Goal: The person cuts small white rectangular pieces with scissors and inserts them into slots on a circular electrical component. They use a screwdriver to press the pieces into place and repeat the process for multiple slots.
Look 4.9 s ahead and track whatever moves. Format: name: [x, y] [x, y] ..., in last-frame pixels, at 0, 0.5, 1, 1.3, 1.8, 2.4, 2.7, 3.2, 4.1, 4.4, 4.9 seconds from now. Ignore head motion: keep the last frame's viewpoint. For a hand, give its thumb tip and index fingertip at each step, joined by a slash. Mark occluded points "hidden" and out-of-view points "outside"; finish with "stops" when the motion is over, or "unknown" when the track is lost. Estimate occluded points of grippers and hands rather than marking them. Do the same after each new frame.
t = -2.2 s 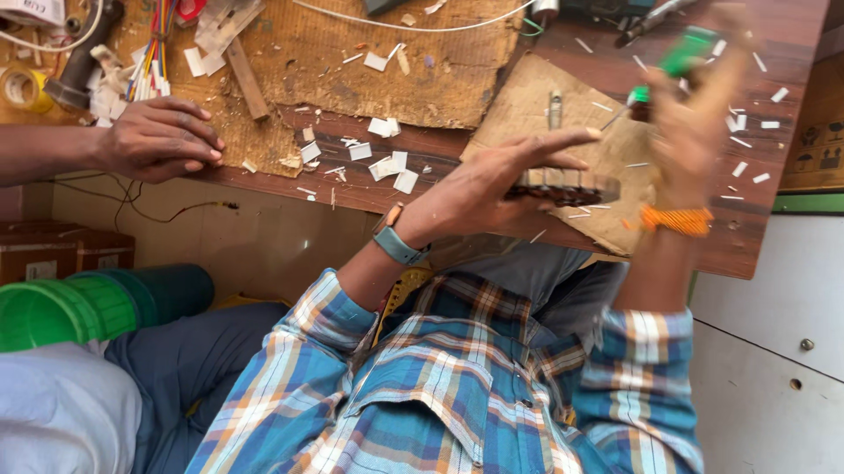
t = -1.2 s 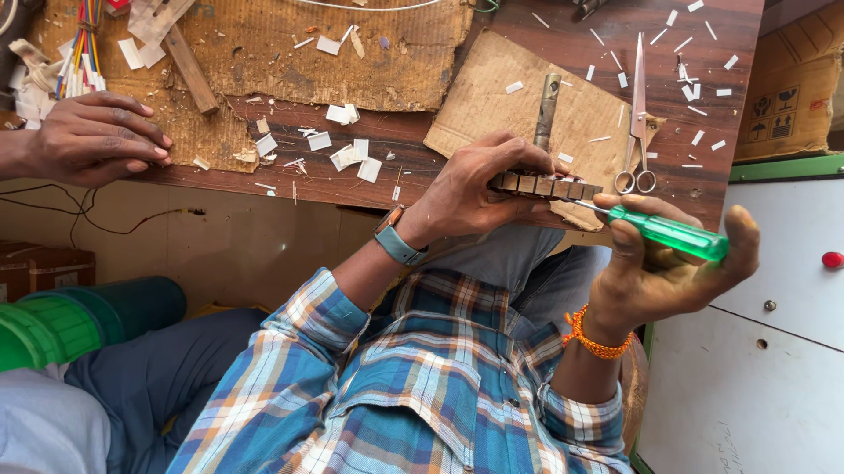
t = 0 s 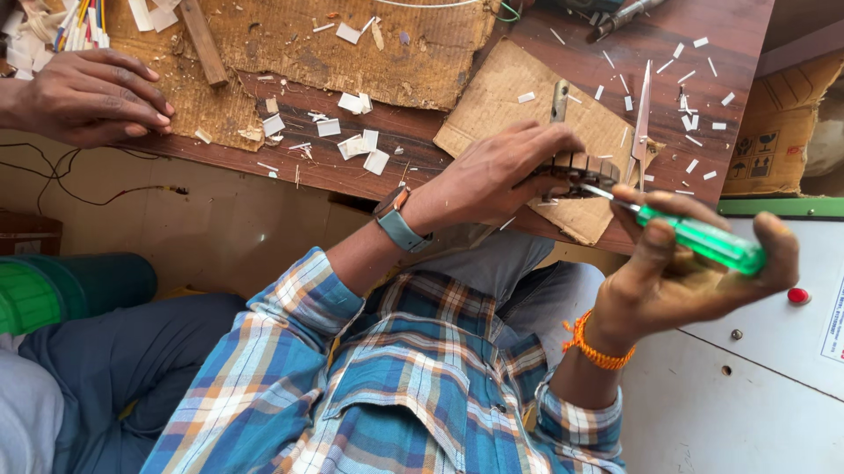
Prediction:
round slotted motor stator with shaft: [570, 171] [566, 176] [565, 177] [559, 174] [547, 169] [555, 182] [560, 185] [564, 191] stops
green-handled screwdriver: [675, 228] [641, 200] [664, 219] [686, 242] [659, 250] [560, 225] [561, 225] [564, 236] [577, 234] stops
left hand: [563, 187]/[577, 153] [563, 189]/[581, 149] [555, 190]/[573, 153] [557, 189]/[568, 155] [530, 179]/[551, 145] [538, 191]/[587, 159] [544, 201]/[594, 167] [557, 204]/[598, 173] stops
right hand: [656, 213]/[750, 219] [624, 195]/[707, 178] [655, 210]/[710, 185] [680, 245]/[698, 216] [665, 295]/[650, 219] [549, 228]/[542, 204] [549, 224]/[547, 198] [555, 237]/[558, 201] [564, 232]/[569, 202] stops

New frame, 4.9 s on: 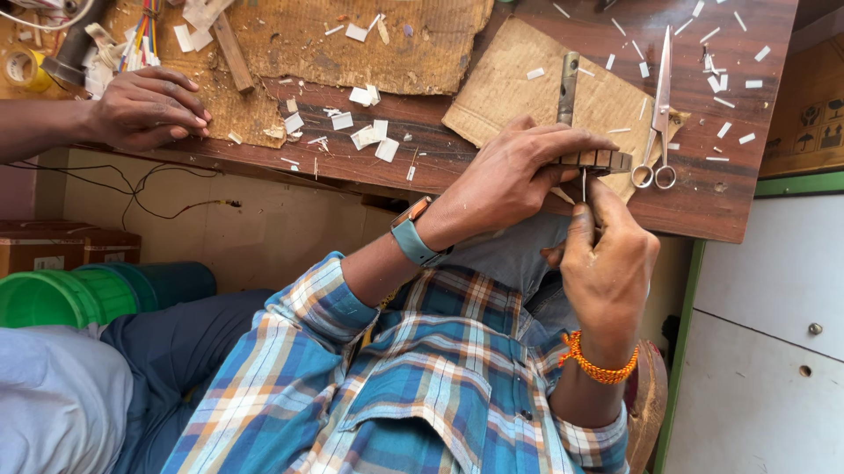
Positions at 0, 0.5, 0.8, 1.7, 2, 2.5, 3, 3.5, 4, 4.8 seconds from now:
round slotted motor stator with shaft: [583, 161] [577, 149] [579, 154] [565, 188] [561, 188] [564, 194] [567, 186] [564, 188] [565, 182] [576, 152]
green-handled screwdriver: [584, 200] [577, 189] [580, 191] [632, 114] [607, 95] stops
small white insulation piece: hidden hidden hidden [574, 186] [573, 186] [576, 194] [576, 182] [574, 181] [584, 152] [727, 182]
left hand: [568, 173]/[610, 143] [554, 164]/[601, 132] [563, 166]/[604, 133] [543, 208]/[573, 96] [549, 208]/[557, 88] [560, 215]/[574, 100] [560, 209]/[579, 88] [544, 205]/[573, 96] [545, 204]/[573, 97] [557, 169]/[585, 118]
right hand: [580, 205]/[585, 176] [572, 198]/[570, 169] [576, 196]/[580, 171] [643, 96]/[639, 80] [624, 107]/[619, 102] [585, 197]/[582, 188] [593, 180]/[584, 148] [609, 131]/[595, 95] [617, 138]/[606, 108] [749, 176]/[728, 179]

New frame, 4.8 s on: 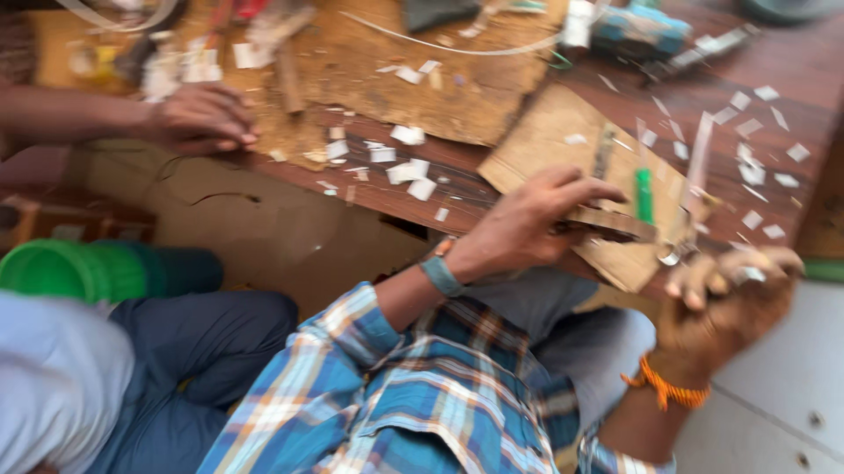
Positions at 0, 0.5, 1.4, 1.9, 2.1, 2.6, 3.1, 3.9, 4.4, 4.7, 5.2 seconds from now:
round slotted motor stator with shaft: [604, 224] [613, 195] [611, 198] [610, 207] [611, 209] [613, 213] [627, 222] [632, 215] [622, 218] [618, 219] [637, 224]
small white insulation piece: [749, 274] [725, 278] [687, 284] [606, 234] [607, 231] [596, 240] [660, 226] [645, 228] [633, 233] [623, 234] [631, 238]
left hand: [583, 235]/[617, 194] [610, 209]/[619, 168] [607, 207]/[616, 169] [598, 223]/[617, 184] [599, 222]/[619, 183] [599, 213]/[622, 190] [625, 220]/[636, 198] [620, 218]/[633, 201] [609, 235]/[648, 188] [602, 234]/[633, 204] [619, 238]/[622, 213]
right hand: [772, 273]/[751, 272] [712, 236]/[703, 237] [689, 284]/[697, 287] [615, 235]/[620, 239] [614, 229]/[621, 235] [606, 229]/[616, 238] [664, 222]/[684, 228] [655, 237]/[651, 228] [637, 237]/[651, 240] [630, 236]/[641, 241] [643, 245]/[639, 238]

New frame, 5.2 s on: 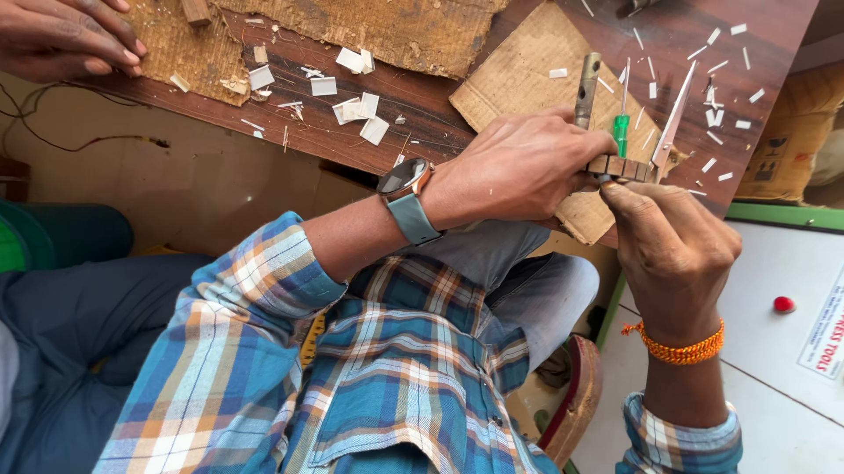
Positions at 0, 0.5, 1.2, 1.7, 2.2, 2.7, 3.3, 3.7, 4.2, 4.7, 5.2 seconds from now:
round slotted motor stator with shaft: [607, 169] [619, 162] [633, 169] [647, 155] [629, 148] [611, 137] [595, 133] [569, 157] [575, 168] [564, 174] [561, 185]
small white insulation piece: [605, 183] [616, 172] hidden hidden hidden hidden hidden hidden hidden [560, 188] [556, 189]
left hand: [587, 184]/[591, 157] [579, 176]/[593, 152] [590, 176]/[602, 160] [606, 164]/[621, 146] [603, 153]/[605, 138] [589, 151]/[598, 130] [581, 150]/[591, 123] [553, 166]/[592, 147] [550, 189]/[582, 142] [554, 197]/[560, 158] [551, 202]/[555, 167]
right hand: [616, 190]/[615, 184] [633, 194]/[625, 182] [634, 189]/[641, 184] [643, 176]/[638, 172] [634, 177]/[632, 172] [626, 162]/[615, 146] [614, 162]/[608, 145] [574, 180]/[606, 172] [571, 194]/[605, 144] [555, 194]/[584, 154] [550, 196]/[576, 164]

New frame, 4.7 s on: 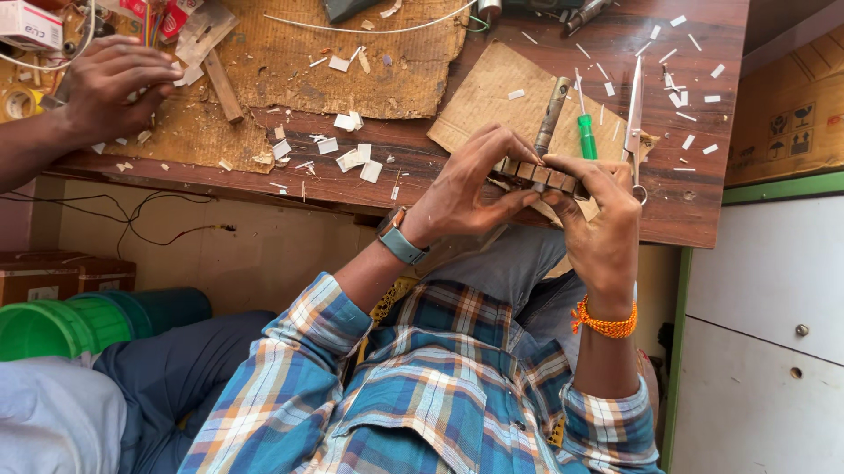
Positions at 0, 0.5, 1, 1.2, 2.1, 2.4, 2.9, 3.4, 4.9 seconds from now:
round slotted motor stator with shaft: [538, 175] [539, 185] [535, 178] [523, 174] [537, 183] [538, 196] [544, 220] [545, 193] [537, 172]
left hand: [534, 197]/[529, 162] [534, 202]/[526, 170] [526, 198]/[539, 151] [515, 197]/[531, 157] [527, 200]/[530, 159] [529, 209]/[526, 166] [535, 235]/[532, 197] [537, 214]/[528, 172] [528, 191]/[531, 129]
right hand: [536, 194]/[553, 155] [533, 198]/[548, 164] [546, 197]/[555, 148] [535, 194]/[541, 143] [539, 202]/[552, 159] [535, 212]/[555, 173] [539, 221]/[559, 205] [555, 198]/[577, 166] [570, 182]/[577, 153]

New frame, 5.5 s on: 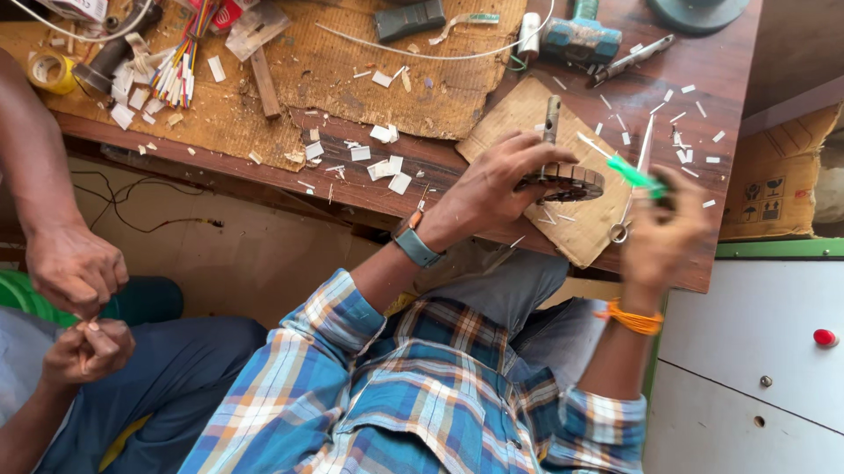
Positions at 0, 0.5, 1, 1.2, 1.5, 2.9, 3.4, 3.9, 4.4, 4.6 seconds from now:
round slotted motor stator with shaft: [559, 182] [566, 185] [566, 187] [568, 189] [567, 188] [561, 188] [560, 184] [555, 181] [548, 166] [553, 154]
green-handled screwdriver: [625, 169] [666, 239] [660, 196] [666, 194] [648, 194] [657, 199] [640, 209] [547, 130] stops
left hand: [554, 191]/[574, 148] [555, 198]/[573, 154] [558, 204]/[564, 164] [557, 204]/[569, 164] [563, 208]/[577, 163] [560, 206]/[578, 170] [554, 203]/[570, 169] [545, 190]/[555, 145] [549, 182]/[550, 144] [559, 172]/[564, 134]
right hand: [643, 186]/[661, 169] [700, 243]/[793, 210] [638, 210]/[763, 174] [641, 209]/[753, 163] [623, 212]/[749, 163] [636, 190]/[699, 177] [625, 192]/[662, 194] [625, 140]/[628, 118] [564, 168]/[565, 150] [570, 160]/[568, 137]

